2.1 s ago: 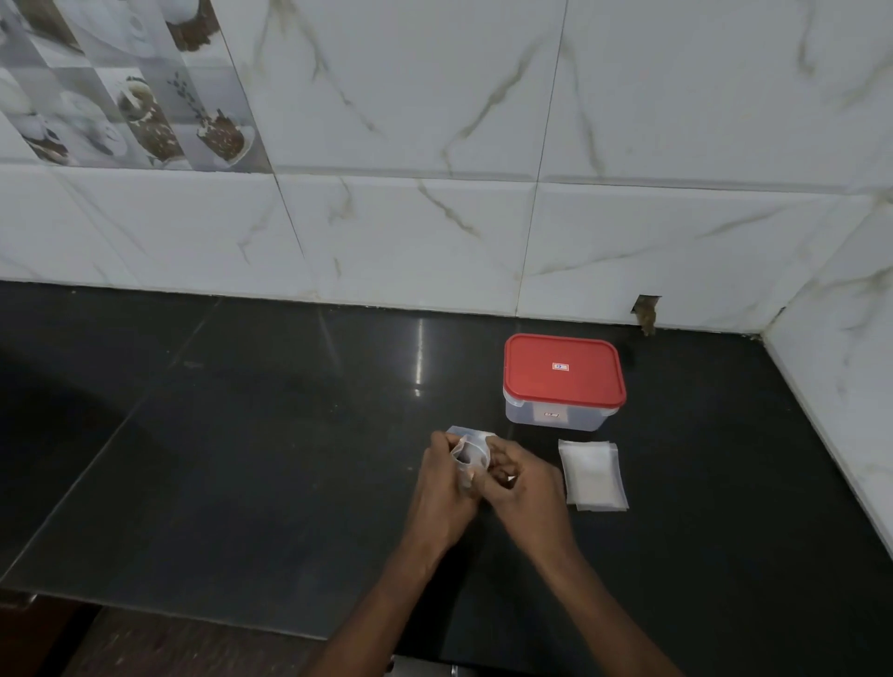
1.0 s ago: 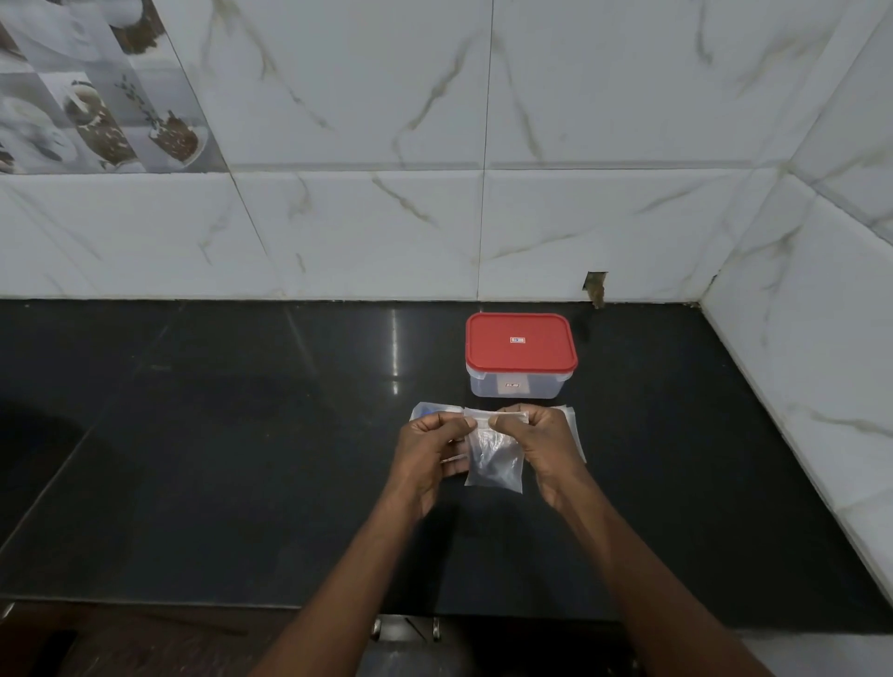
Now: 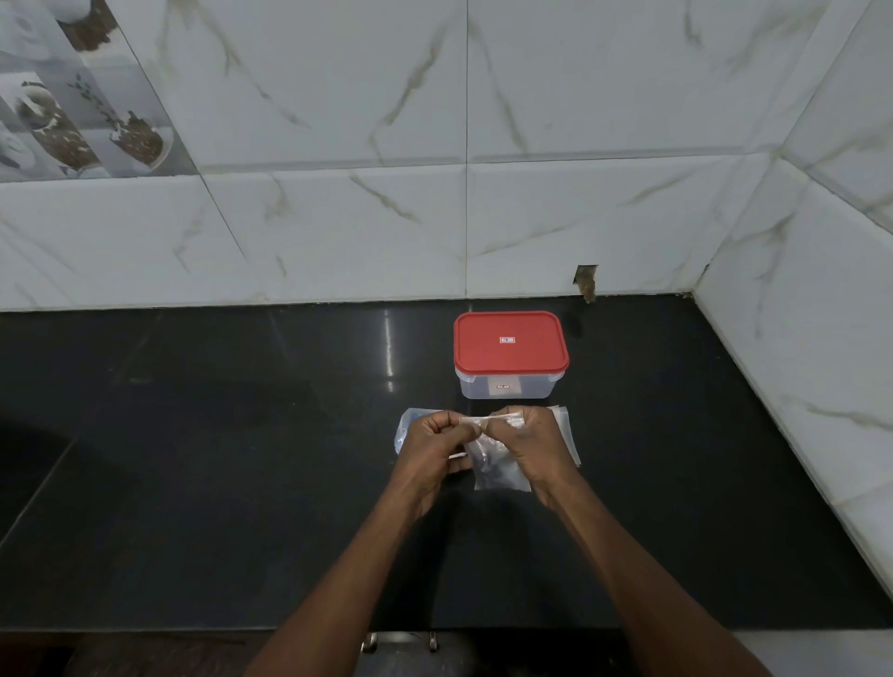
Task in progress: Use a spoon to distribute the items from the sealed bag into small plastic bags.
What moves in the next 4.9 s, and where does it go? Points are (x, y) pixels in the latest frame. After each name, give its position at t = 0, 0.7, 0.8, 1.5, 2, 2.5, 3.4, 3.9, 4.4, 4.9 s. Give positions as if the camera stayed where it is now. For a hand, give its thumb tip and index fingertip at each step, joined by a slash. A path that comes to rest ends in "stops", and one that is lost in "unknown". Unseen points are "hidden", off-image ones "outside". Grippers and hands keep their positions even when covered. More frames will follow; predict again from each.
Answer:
small clear zip bag with dark pieces: (500, 454) (477, 455) (469, 454) (470, 457) (496, 427) (495, 423) stops
small clear zip bag with orange and dark pieces: hidden hidden hidden hidden hidden hidden hidden hidden (543, 439) (538, 410)
left hand: (475, 432)/(480, 433) (469, 427)/(474, 433) (461, 428)/(468, 429) (470, 431)/(467, 431) (471, 414)/(472, 406) (399, 433)/(394, 419) (414, 432)/(401, 418) (409, 443)/(402, 426) (409, 450)/(404, 440) (454, 431)/(463, 435)
right hand: (485, 421)/(484, 428) (481, 427)/(476, 430) (482, 429)/(477, 430) (487, 427)/(483, 429) (512, 421)/(506, 420) (514, 414)/(510, 425) (562, 443)/(565, 433) (551, 442)/(558, 431) (555, 446)/(560, 433) (549, 424)/(554, 422)

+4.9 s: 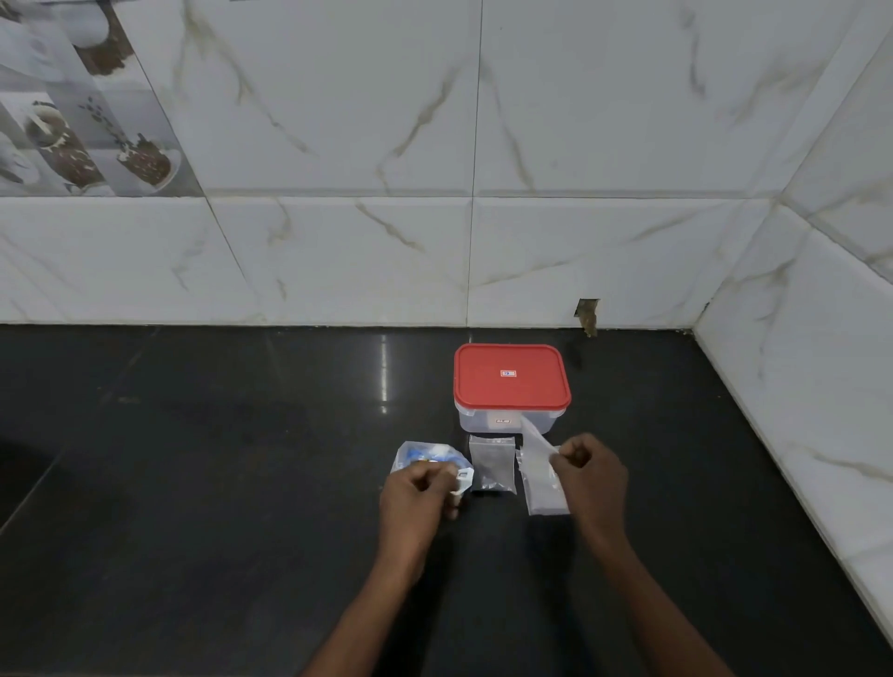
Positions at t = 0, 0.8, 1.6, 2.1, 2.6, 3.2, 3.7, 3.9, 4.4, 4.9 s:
small clear zip bag with orange and dark pieces: (540, 449) (476, 492) (483, 465) (475, 462) (448, 462) (411, 441) (380, 481) (385, 494) (401, 491) (402, 488)
left hand: (453, 470)/(462, 475) (462, 472)/(467, 474) (472, 473)/(483, 449) (484, 475)/(486, 430) (476, 488)/(445, 423) (429, 452)/(409, 423) (391, 474)/(383, 457) (390, 482)/(391, 470) (399, 478)/(409, 473) (415, 480)/(402, 467)
right hand: (550, 464)/(556, 463) (489, 499)/(493, 502) (484, 461)/(481, 468) (502, 439)/(492, 446) (474, 439)/(462, 443) (495, 433)/(491, 443) (465, 465)/(471, 460) (458, 471)/(453, 454) (451, 483)/(448, 494) (476, 462)/(469, 469)

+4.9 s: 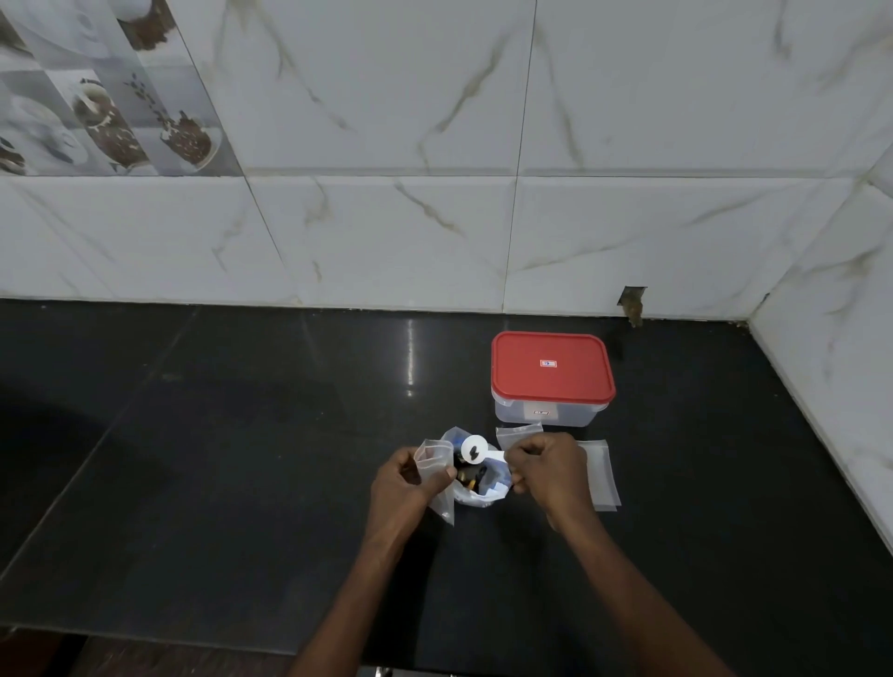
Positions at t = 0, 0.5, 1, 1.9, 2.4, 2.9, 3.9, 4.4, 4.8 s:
small clear zip bag with orange and dark pieces: (438, 477) (440, 480) (436, 480) (443, 501) (441, 501) (450, 510) (446, 503) (452, 505) (457, 511)
small white plastic spoon: (481, 451) (462, 434) (480, 439) (474, 468) (479, 465) (476, 466) (472, 467) (479, 454) (465, 465)
left hand: (451, 470)/(438, 457) (460, 474)/(446, 456) (450, 471)/(439, 456) (447, 489)/(449, 478) (449, 485)/(450, 473) (458, 492)/(463, 482) (445, 485)/(458, 478) (456, 491)/(453, 480) (473, 500)/(454, 483)
right hand: (515, 455)/(507, 462) (488, 469)/(484, 462) (501, 458)/(499, 460) (499, 471)/(497, 471) (477, 515)/(481, 493) (497, 473)/(494, 474) (496, 498)/(488, 481) (511, 456)/(506, 459) (489, 495)/(487, 488)

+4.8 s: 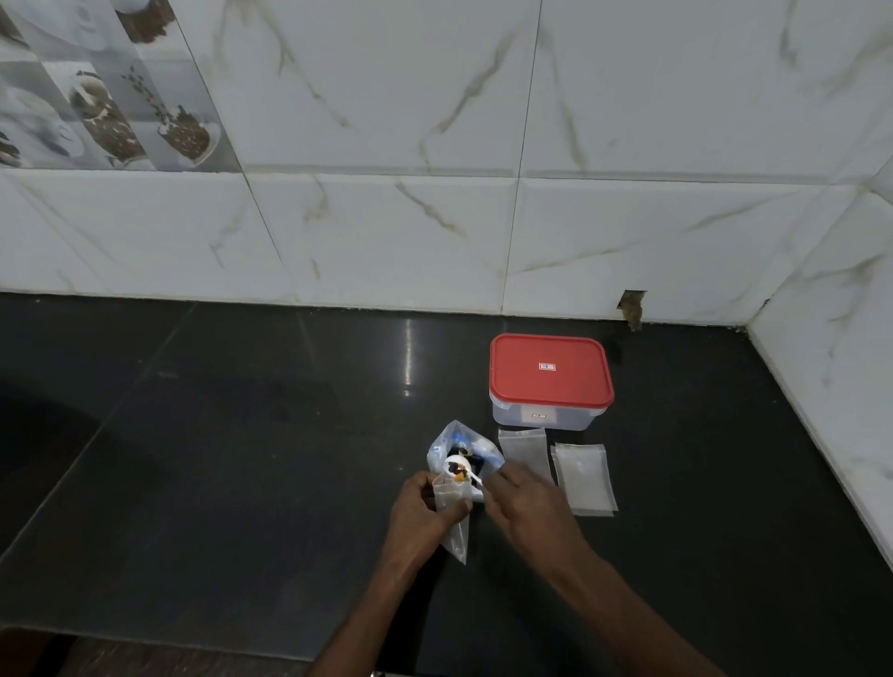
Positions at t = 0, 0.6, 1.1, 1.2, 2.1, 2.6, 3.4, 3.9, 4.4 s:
small clear zip bag with orange and dark pieces: (453, 515) (455, 515) (440, 511) (442, 510) (441, 508) (438, 504) (446, 502) (441, 505) (440, 507)
small white plastic spoon: (462, 469) (473, 463) (473, 455) (469, 453) (476, 458) (483, 454) (466, 456) (474, 462) (464, 465)
left hand: (469, 504)/(451, 486) (472, 511)/(450, 487) (456, 512)/(454, 471) (451, 514)/(462, 474) (452, 507)/(447, 470) (452, 504)/(443, 475) (464, 496)/(441, 467) (458, 500)/(441, 472) (456, 502)/(455, 470)
right hand: (486, 500)/(484, 492) (503, 495)/(499, 487) (485, 517)/(482, 494) (480, 518)/(476, 492) (466, 503)/(470, 490) (506, 463)/(500, 468) (498, 496)/(493, 487) (487, 527)/(482, 501) (479, 469)/(474, 471)

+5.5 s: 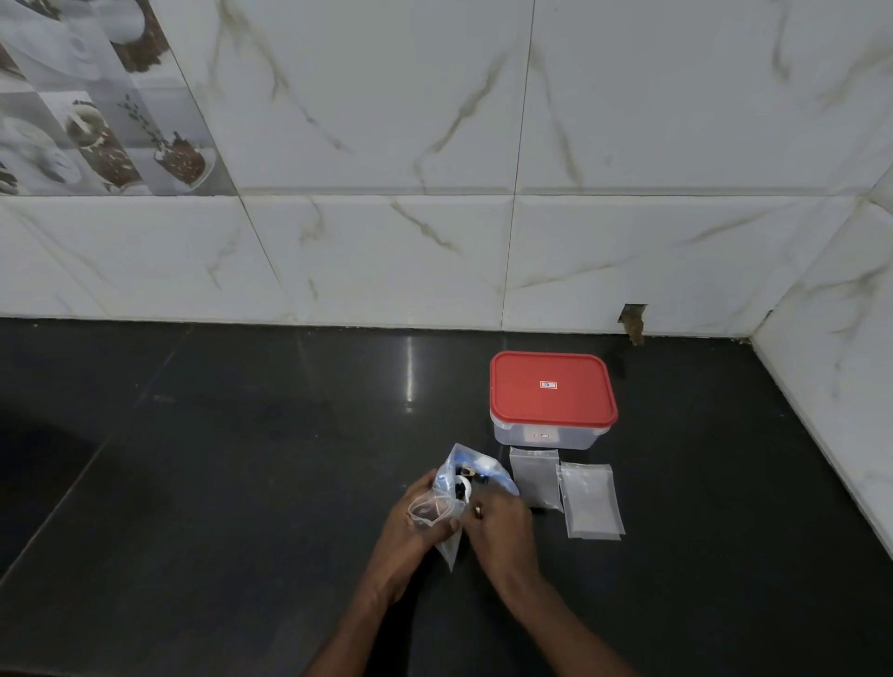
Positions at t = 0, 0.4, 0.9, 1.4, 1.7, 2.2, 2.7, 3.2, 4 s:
small clear zip bag with orange and dark pieces: (438, 526) (437, 523) (440, 518) (442, 520) (436, 524) (450, 532) (492, 520) (497, 521) (517, 535)
small white plastic spoon: (463, 487) (478, 481) (451, 492) (474, 467) (481, 487) hidden hidden hidden hidden
left hand: (460, 522)/(448, 476) (458, 518)/(442, 480) (462, 519)/(444, 486) (464, 518)/(447, 492) (454, 512)/(439, 491) (457, 530)/(470, 510) (485, 539)/(476, 494) (495, 536)/(481, 486) (494, 509)/(497, 507)
right hand: (468, 512)/(466, 512) (500, 486)/(496, 490) (478, 537)/(475, 534) (506, 499)/(501, 499) (487, 490)/(489, 492) (477, 505)/(453, 490) (527, 500)/(516, 498) (506, 487)/(498, 489) (531, 505)/(526, 504)

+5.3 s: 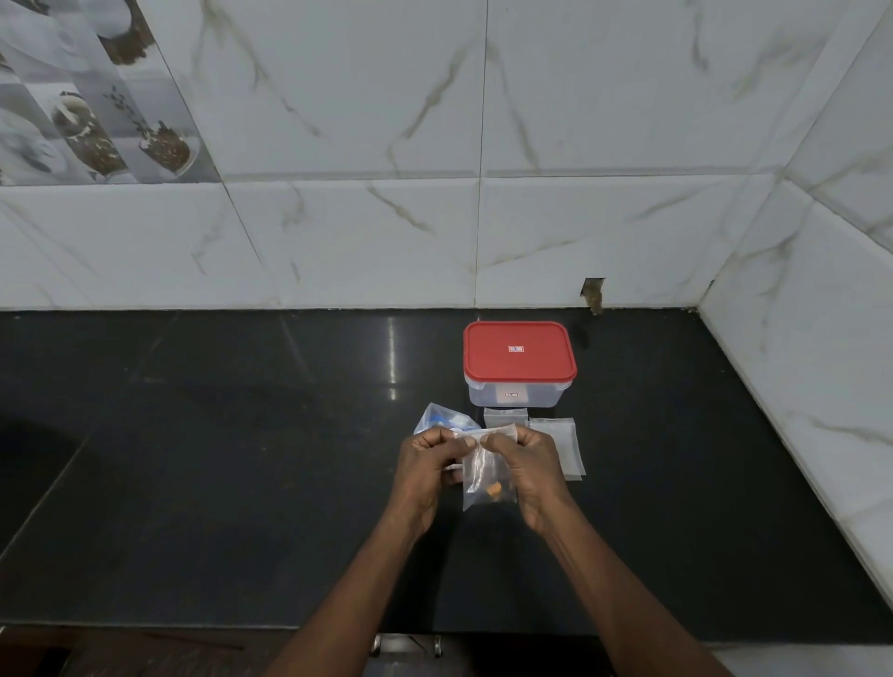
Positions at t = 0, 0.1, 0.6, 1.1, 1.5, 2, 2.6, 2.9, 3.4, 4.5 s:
small clear zip bag with orange and dark pieces: (488, 468) (487, 469) (477, 473) (469, 475) (479, 470) (539, 436) (507, 450) (507, 447) (506, 442) hidden
small empty clear zip bag: hidden hidden hidden hidden hidden hidden hidden hidden (553, 432) (514, 452)
left hand: (474, 447)/(472, 450) (472, 446)/(471, 447) (468, 451)/(475, 448) (473, 452)/(469, 441) (465, 452)/(466, 454) (452, 424)/(460, 426) (424, 452)/(422, 436) (430, 464)/(429, 448) (426, 466)/(429, 449) (498, 423)/(496, 438)
right hand: (484, 441)/(483, 436) (482, 440)/(481, 436) (488, 446)/(485, 445) (488, 448)/(487, 444) (501, 451)/(498, 448) (546, 452)/(543, 452) (519, 451)/(530, 434) (519, 510)/(507, 477) (540, 471)/(538, 452) (530, 458)/(532, 457)

